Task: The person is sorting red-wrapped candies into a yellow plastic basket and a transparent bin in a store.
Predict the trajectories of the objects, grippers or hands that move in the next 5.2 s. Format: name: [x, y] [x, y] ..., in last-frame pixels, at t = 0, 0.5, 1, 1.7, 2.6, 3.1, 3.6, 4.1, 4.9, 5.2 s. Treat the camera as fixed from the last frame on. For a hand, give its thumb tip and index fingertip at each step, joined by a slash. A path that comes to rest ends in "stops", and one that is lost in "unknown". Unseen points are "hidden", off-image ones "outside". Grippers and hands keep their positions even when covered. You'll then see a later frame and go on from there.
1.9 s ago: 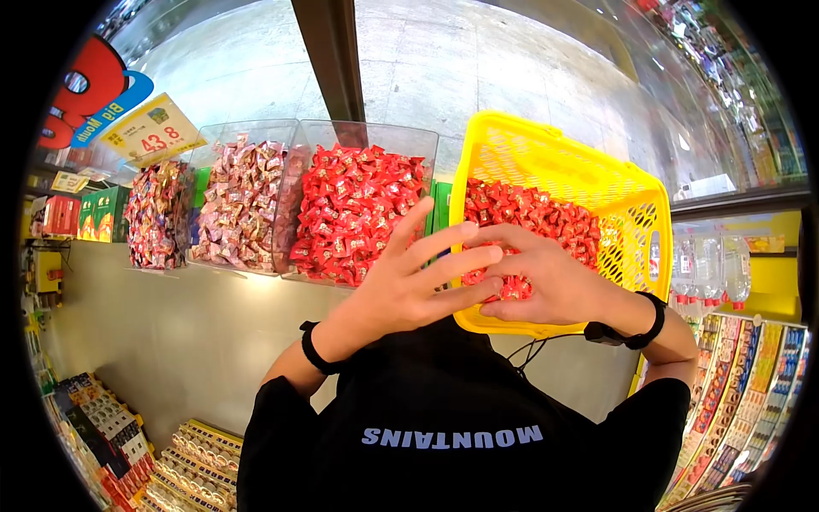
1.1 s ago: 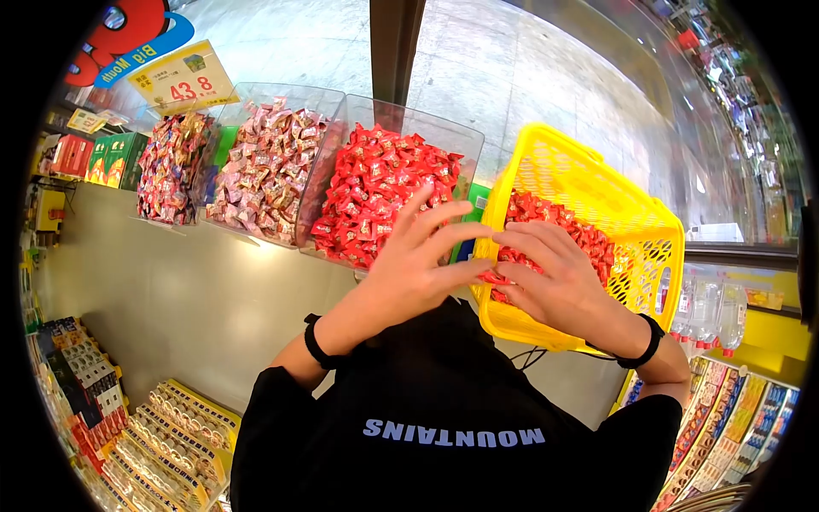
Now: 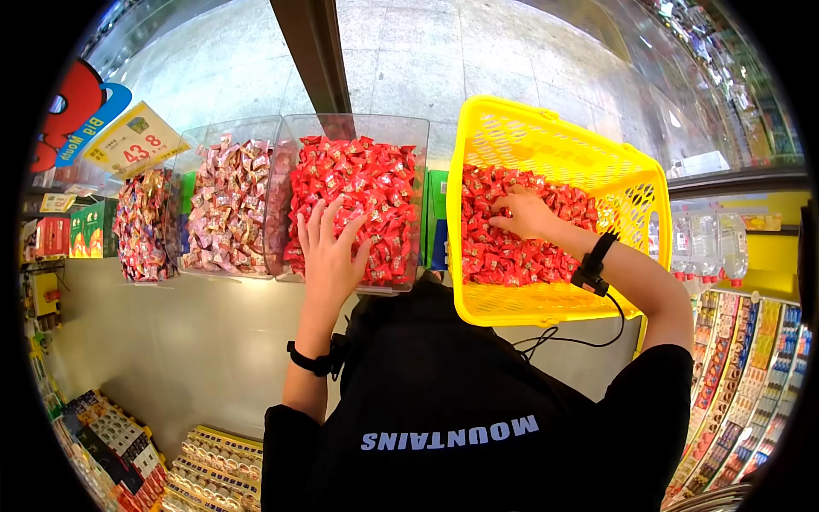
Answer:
red-wrapped candy: hidden hidden [480, 255] [390, 167] hidden hidden hidden hidden hidden hidden
red-wrapped candy: hidden hidden hidden hidden hidden hidden [467, 255] [444, 240] [382, 266] [383, 264]
left hand: [364, 242]/[362, 218] [386, 238]/[389, 216] [454, 272]/[455, 237] [393, 169]/[382, 154] [383, 222]/[385, 208] [410, 233]/[414, 220] [451, 257]/[453, 224] [436, 256]/[445, 226] [383, 274]/[376, 260] [381, 272]/[375, 257]
right hand: [492, 228]/[493, 207] [483, 215]/[493, 205] [491, 267]/[490, 249] [517, 234]/[518, 225] [489, 223]/[491, 215] [497, 221]/[495, 216] [485, 259]/[479, 247] [457, 250]/[457, 229] [494, 257]/[487, 241] [483, 260]/[481, 245]

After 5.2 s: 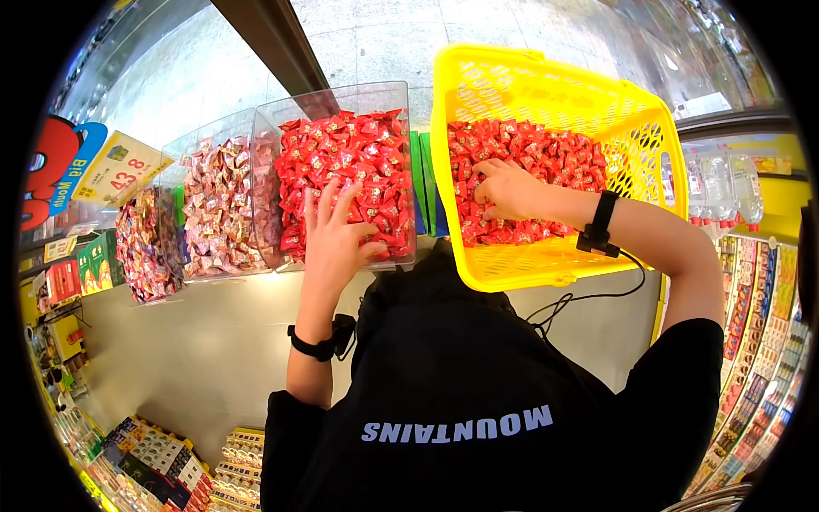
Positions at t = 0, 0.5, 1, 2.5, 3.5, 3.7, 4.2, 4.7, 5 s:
red-wrapped candy: hidden [482, 193] [378, 221] hidden hidden hidden hidden hidden hidden
red-wrapped candy: hidden hidden hidden hidden hidden hidden hidden [471, 232] [391, 171]
left hand: [381, 247]/[371, 232] [431, 241]/[423, 197] [367, 230]/[353, 223] [378, 223]/[369, 208] [289, 224]/[283, 209] [314, 222]/[310, 207] [351, 226]/[348, 212] [458, 254]/[460, 217] [385, 186]/[378, 170]
right hand: [489, 219]/[485, 204] [496, 201]/[500, 179] [478, 233]/[467, 213] [483, 186]/[489, 172] [500, 189]/[491, 173] [498, 178]/[490, 162] [483, 182]/[484, 173] [486, 231]/[492, 215] [520, 253]/[514, 221]

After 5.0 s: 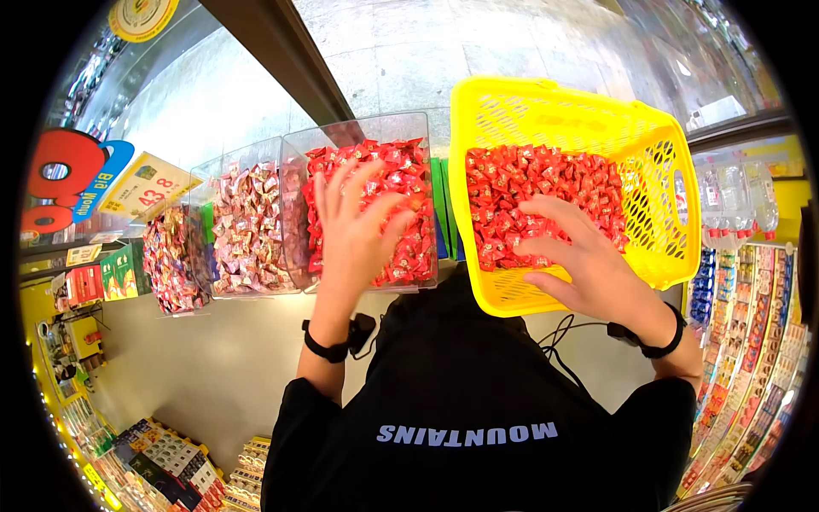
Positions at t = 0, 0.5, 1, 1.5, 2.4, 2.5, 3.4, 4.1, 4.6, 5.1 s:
red-wrapped candy: hidden hidden hidden hidden [591, 257] [575, 257] [480, 185] [412, 187] hidden hidden
left hand: [408, 217]/[401, 203] [375, 131]/[372, 104] [674, 165]/[693, 147] [557, 205]/[561, 194] [580, 273]/[590, 240] [565, 273]/[568, 243] [470, 198]/[451, 180] [411, 197]/[402, 179] [389, 248]/[382, 226] [379, 249]/[374, 235]
right hand: [532, 282]/[526, 252] [578, 272]/[582, 253] [650, 242]/[657, 232] [650, 245]/[660, 233] [601, 268]/[603, 249] [586, 267]/[589, 249] [558, 235]/[559, 208] [550, 239]/[548, 221] [536, 215]/[526, 192] [524, 188]/[526, 182]

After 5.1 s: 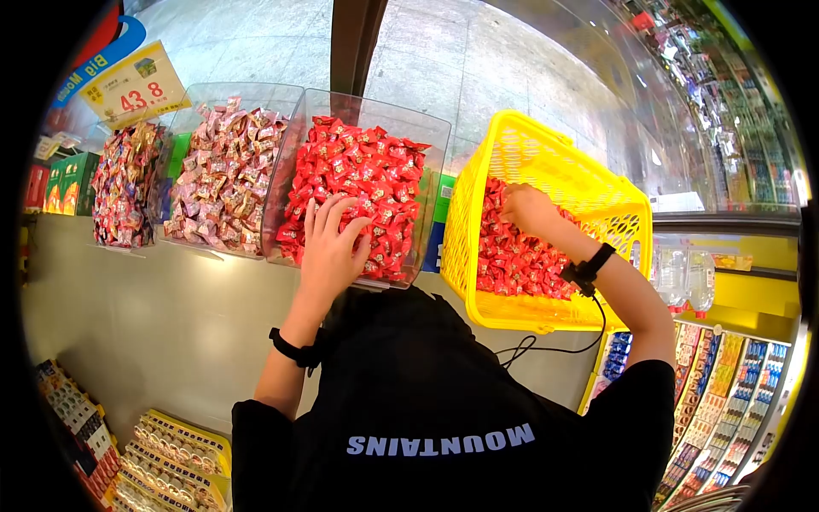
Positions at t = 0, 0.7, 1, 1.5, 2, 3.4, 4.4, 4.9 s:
red-wrapped candy: hidden [457, 217] [413, 151] hidden hidden hidden hidden hidden
left hand: [365, 236]/[366, 221] [445, 225]/[456, 206] [408, 162]/[413, 137] [376, 234]/[378, 217] [377, 237]/[380, 220] [368, 185]/[373, 168] [532, 227]/[534, 219] [582, 254]/[580, 249]
right hand: [503, 220]/[506, 216] [500, 265]/[493, 238] [511, 242]/[505, 225] [488, 237]/[481, 209] [491, 228]/[492, 217] [539, 292]/[543, 281] [606, 297]/[614, 290] [606, 295]/[614, 287]

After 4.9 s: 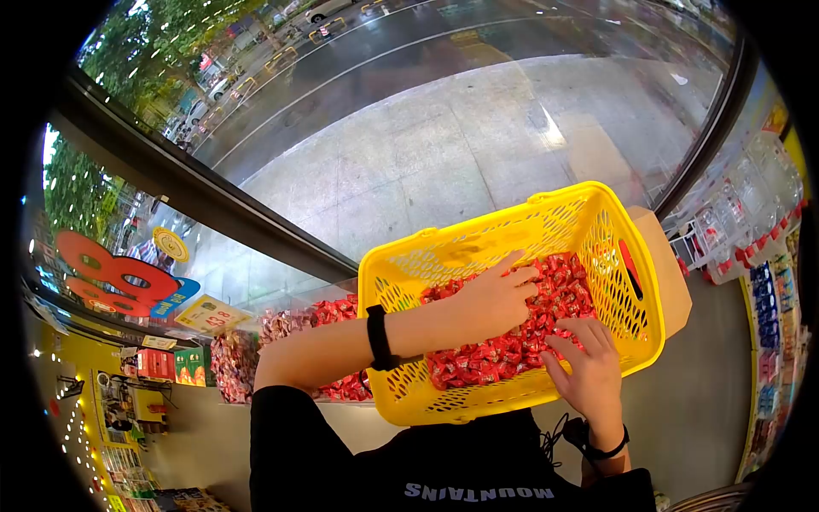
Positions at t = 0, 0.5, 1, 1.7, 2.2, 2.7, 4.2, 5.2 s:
left hand: [510, 322]/[508, 317] [333, 341]/[326, 337] [345, 355]/[339, 343] [553, 320]/[557, 293] [528, 355]/[521, 342] [560, 366]/[555, 347] [364, 362]/[351, 358] [438, 400]/[424, 391]
right hand: [548, 355]/[554, 342] [560, 343]/[566, 337] [559, 348]/[563, 343] [595, 349]/[600, 334] [595, 351]/[597, 338] [581, 374]/[578, 356] [517, 327]/[517, 319] [449, 396]/[437, 389]

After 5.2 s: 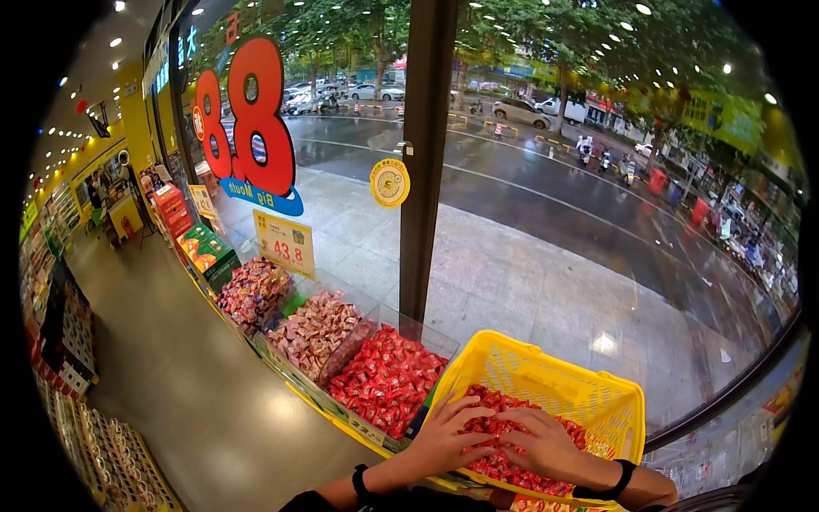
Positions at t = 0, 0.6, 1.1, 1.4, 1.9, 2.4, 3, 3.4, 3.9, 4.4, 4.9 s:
red-wrapped candy: [498, 443] [398, 401] hidden hidden hidden hidden hidden hidden hidden hidden hidden
left hand: [488, 452]/[488, 439] [400, 407]/[393, 403] [402, 402]/[393, 398] [402, 404]/[393, 396] [480, 445]/[482, 420] [482, 444]/[485, 433] [403, 381]/[402, 368] [557, 406]/[572, 390] [505, 484]/[532, 475] [524, 476]/[541, 466] [571, 474]/[573, 460]
right hand: [504, 451]/[504, 441] [511, 461]/[509, 443] [515, 461]/[518, 451] [518, 456]/[518, 448] [502, 441]/[503, 431] [501, 454]/[501, 440] [553, 470]/[555, 457] [592, 468]/[597, 459] [591, 468]/[603, 452] [585, 474]/[594, 458] [582, 476]/[590, 463]

